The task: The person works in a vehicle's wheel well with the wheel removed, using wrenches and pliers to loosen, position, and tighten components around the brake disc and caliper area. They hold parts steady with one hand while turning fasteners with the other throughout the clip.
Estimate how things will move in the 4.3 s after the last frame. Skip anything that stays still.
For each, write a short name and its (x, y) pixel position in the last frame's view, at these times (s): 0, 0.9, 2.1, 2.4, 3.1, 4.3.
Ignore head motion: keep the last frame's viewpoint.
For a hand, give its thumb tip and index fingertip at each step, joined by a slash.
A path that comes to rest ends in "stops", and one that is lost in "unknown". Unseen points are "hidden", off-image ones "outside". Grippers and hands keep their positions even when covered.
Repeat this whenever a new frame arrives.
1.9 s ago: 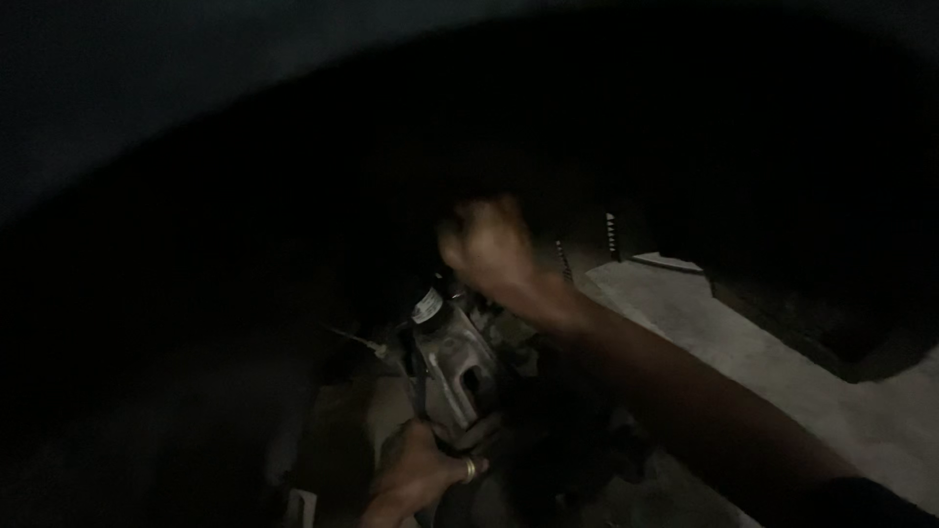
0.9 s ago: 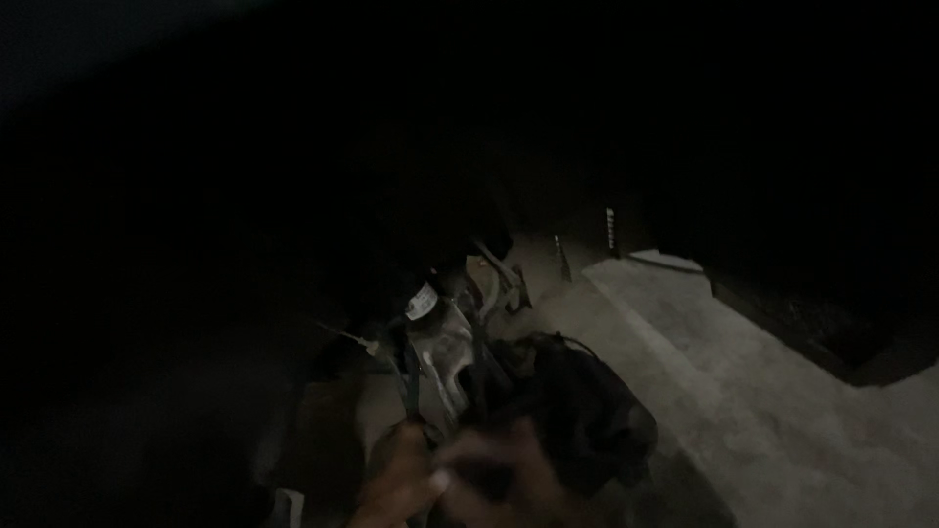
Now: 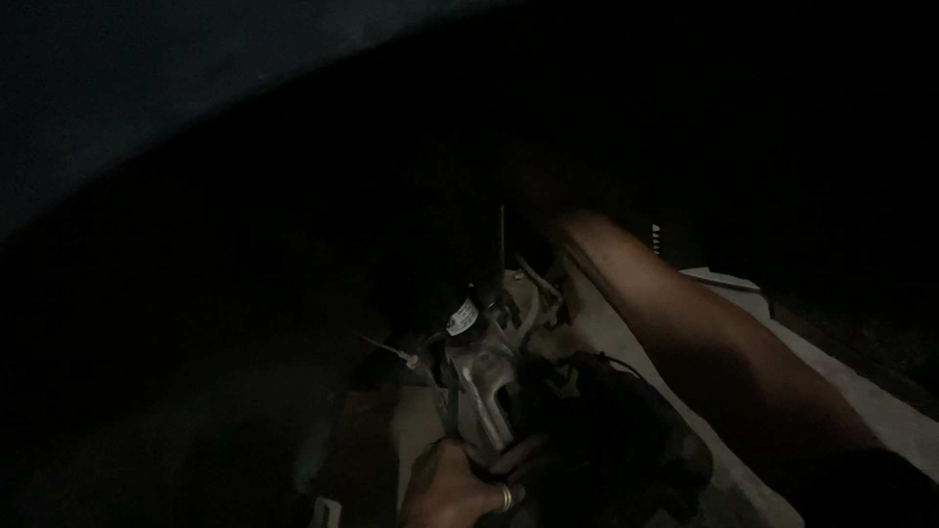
ratchet wrench with dark grip: (502, 242) (500, 278) (555, 296) (573, 275) (504, 270) (554, 351)
steel spanner: (446, 406) (449, 410) (452, 386) (450, 388) (449, 399) (450, 397)
left hand: (516, 497)/(472, 472) (515, 492)/(491, 498) (534, 466)/(489, 434) (534, 471)/(495, 433) (529, 480)/(502, 468) (537, 472)/(499, 442)
right hand: (509, 160)/(514, 177) (469, 207)/(472, 225) (634, 239)/(634, 277) (658, 208)/(651, 231) (506, 193)/(494, 213) (601, 351)/(593, 370)

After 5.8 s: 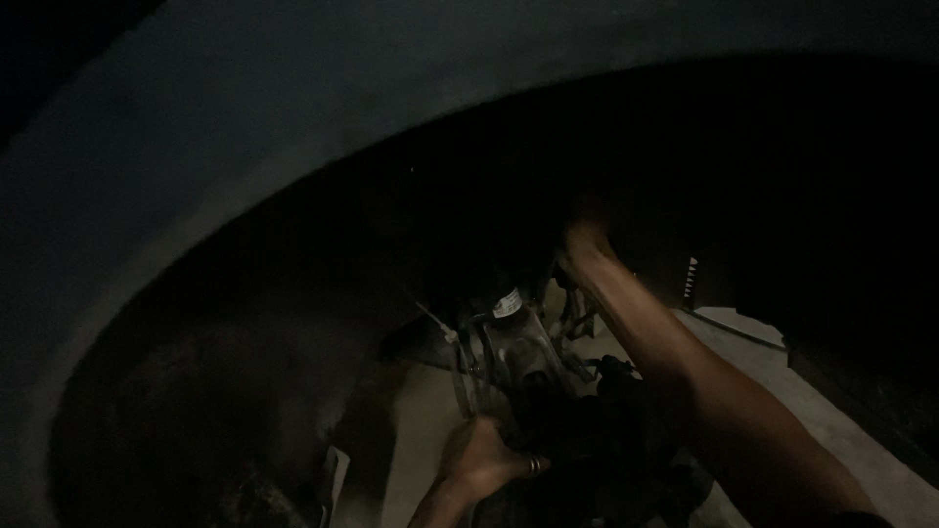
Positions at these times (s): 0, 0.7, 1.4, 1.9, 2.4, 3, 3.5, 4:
ratchet wrench with dark grip: (555, 267) (574, 290) (605, 309) (605, 314) (596, 259) (569, 272) (568, 287) (588, 350)
left hand: (545, 467)/(526, 458) (548, 464)/(520, 442) (547, 463)/(505, 442) (557, 459)/(502, 410) (550, 465)/(516, 454) (550, 465)/(509, 426) (548, 465)/(519, 448) (543, 461)/(510, 452)
right hand: (557, 203)/(558, 214) (581, 260)/(586, 285) (662, 272)/(660, 313) (658, 281)/(652, 306) (621, 198)/(612, 215) (591, 217)/(589, 234) (591, 241)/(595, 262) (651, 354)/(644, 385)

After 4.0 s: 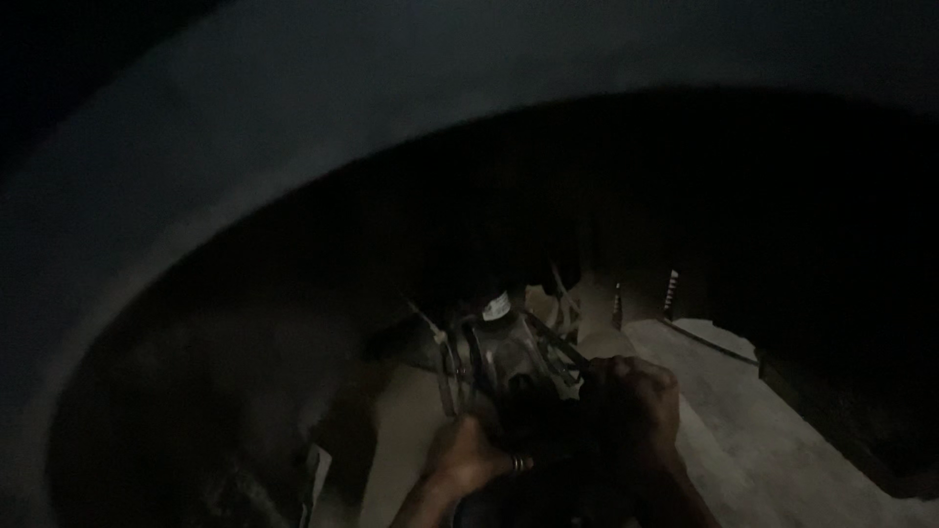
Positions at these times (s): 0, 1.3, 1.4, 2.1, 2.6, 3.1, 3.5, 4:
ratchet wrench with dark grip: (572, 355) (575, 339) (574, 362) (555, 276) (545, 279) (569, 373) (582, 319) (565, 296)
left hand: (525, 462)/(493, 453) (530, 469)/(511, 461) (526, 467)/(500, 455) (524, 464)/(491, 427) (533, 467)/(496, 434) (528, 465)/(504, 424) (528, 469)/(506, 459) (529, 472)/(511, 459)
right hand: (632, 361)/(625, 390) (586, 337)/(594, 349) (606, 361)/(608, 387) (567, 229)/(572, 229) (553, 234)/(554, 253) (585, 406)/(590, 403) (649, 297)/(638, 319) (595, 262)/(582, 264)

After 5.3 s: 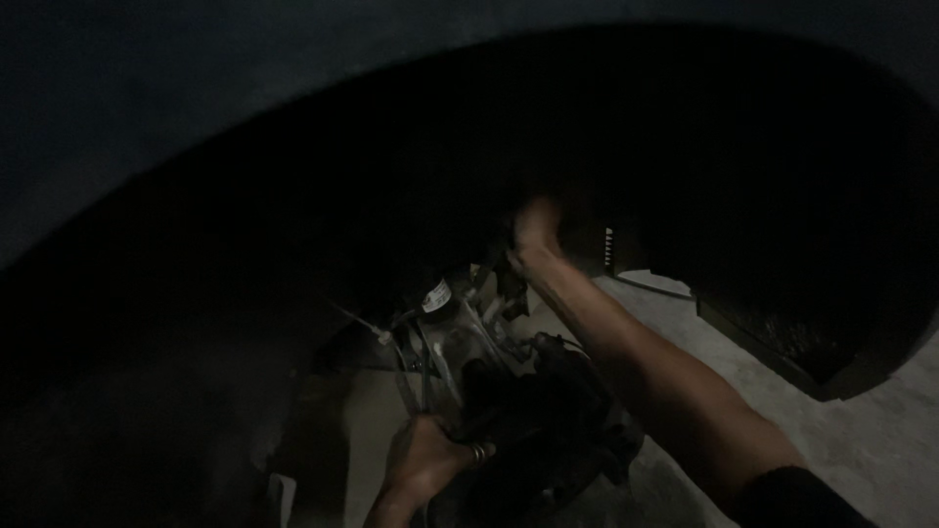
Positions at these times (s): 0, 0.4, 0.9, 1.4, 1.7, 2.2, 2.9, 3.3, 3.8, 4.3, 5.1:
ratchet wrench with dark grip: (496, 257) (478, 260) (502, 332) (509, 355) (506, 347) (555, 266) (518, 253) (487, 256) (469, 265) (499, 335) (512, 309)
left hand: (487, 453)/(468, 457) (490, 454)/(474, 453) (490, 456)/(472, 447) (487, 459)/(466, 453) (486, 458)/(470, 447) (489, 455)/(455, 472) (488, 455)/(461, 470) (490, 456)/(474, 457) (492, 454)/(474, 456) (487, 449)/(485, 438) (490, 453)/(469, 453)
right hand: (514, 195)/(504, 200) (477, 184)/(470, 184) (533, 319)/(519, 325) (546, 381)/(535, 379) (548, 366)/(534, 370) (630, 216)/(616, 245) (565, 178)/(535, 196) (514, 177)/(485, 184) (456, 186)/(440, 190) (528, 341)/(517, 330) (545, 312)/(546, 332)

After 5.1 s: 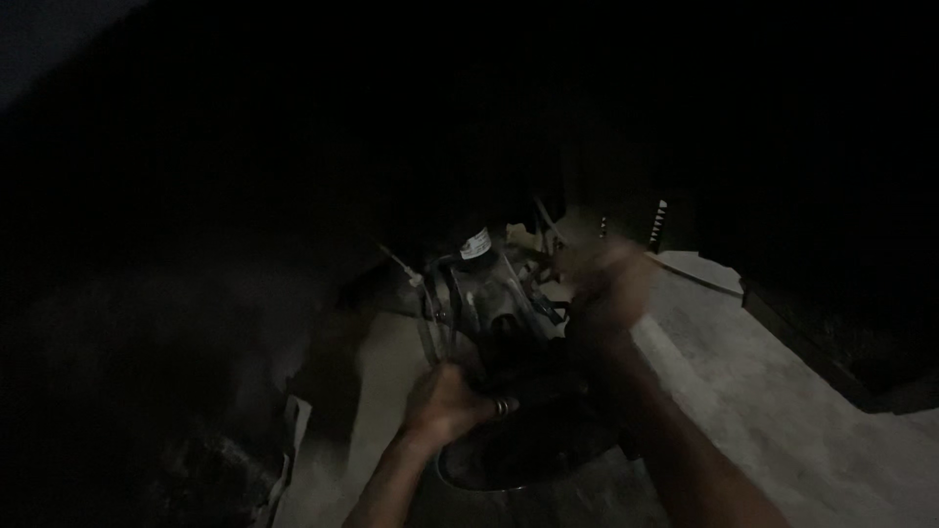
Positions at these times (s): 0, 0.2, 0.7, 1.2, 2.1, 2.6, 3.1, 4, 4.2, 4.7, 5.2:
ratchet wrench with dark grip: (558, 267) (554, 263) (575, 226) (518, 209) (503, 238) (547, 318) (585, 252) (530, 207) (497, 214) (530, 283) (542, 327)
left hand: (508, 410)/(486, 406) (515, 408)/(498, 396) (513, 407)/(491, 410) (516, 407)/(488, 384) (515, 406)/(495, 397) (495, 402)/(483, 369) (513, 405)/(486, 409) (516, 404)/(488, 387) (516, 403)/(481, 374) (509, 402)/(482, 373) (499, 391)/(485, 383)
right hand: (594, 275)/(591, 295) (576, 263)/(577, 286) (641, 169)/(632, 207) (549, 130)/(519, 139) (517, 227)/(515, 212) (573, 362)/(568, 346) (671, 228)/(652, 260) (578, 130)/(540, 132) (502, 135)/(482, 150) (569, 289)/(560, 299) (547, 364)/(549, 358)

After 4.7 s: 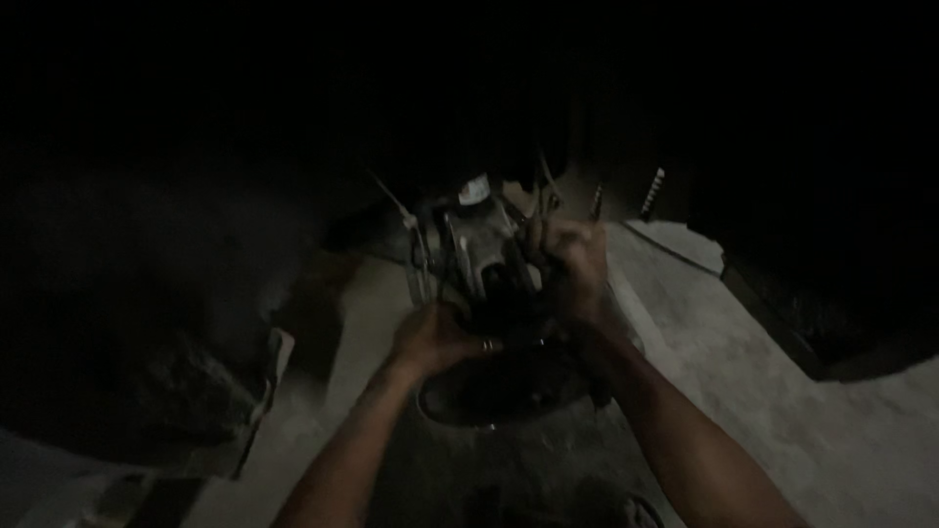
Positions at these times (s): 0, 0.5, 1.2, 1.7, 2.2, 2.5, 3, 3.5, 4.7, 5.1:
ratchet wrench with dark grip: (525, 235) (531, 279) (537, 277) (595, 154) (569, 153) (551, 158) (545, 154) (542, 153) (566, 140) (565, 139)
steel spanner: (437, 276) (443, 268) (442, 273) (440, 270) (447, 265) (448, 265) (448, 266) (457, 256) (460, 245) (463, 250)
brake disc, caliper and knuckle assembly: (509, 345) (507, 359) (504, 350) (518, 338) (514, 338) (509, 336) (510, 342) (521, 342) (490, 350) (498, 338)
left hand: (490, 350)/(466, 322) (481, 339)/(469, 331) (507, 346)/(483, 283) (505, 345)/(465, 311) (503, 344)/(471, 323) (502, 345)/(476, 326) (489, 330)/(449, 275) (455, 300)/(448, 283) (527, 312)/(476, 317) (514, 353)/(474, 301)
right hand: (563, 243)/(552, 253) (532, 314)/(535, 309) (545, 304)/(543, 296) (678, 76)/(644, 112) (610, 78)/(588, 99) (609, 81)/(592, 101) (602, 57)/(568, 66) (598, 72)/(565, 81) (624, 25)/(586, 41) (612, 44)/(576, 56)

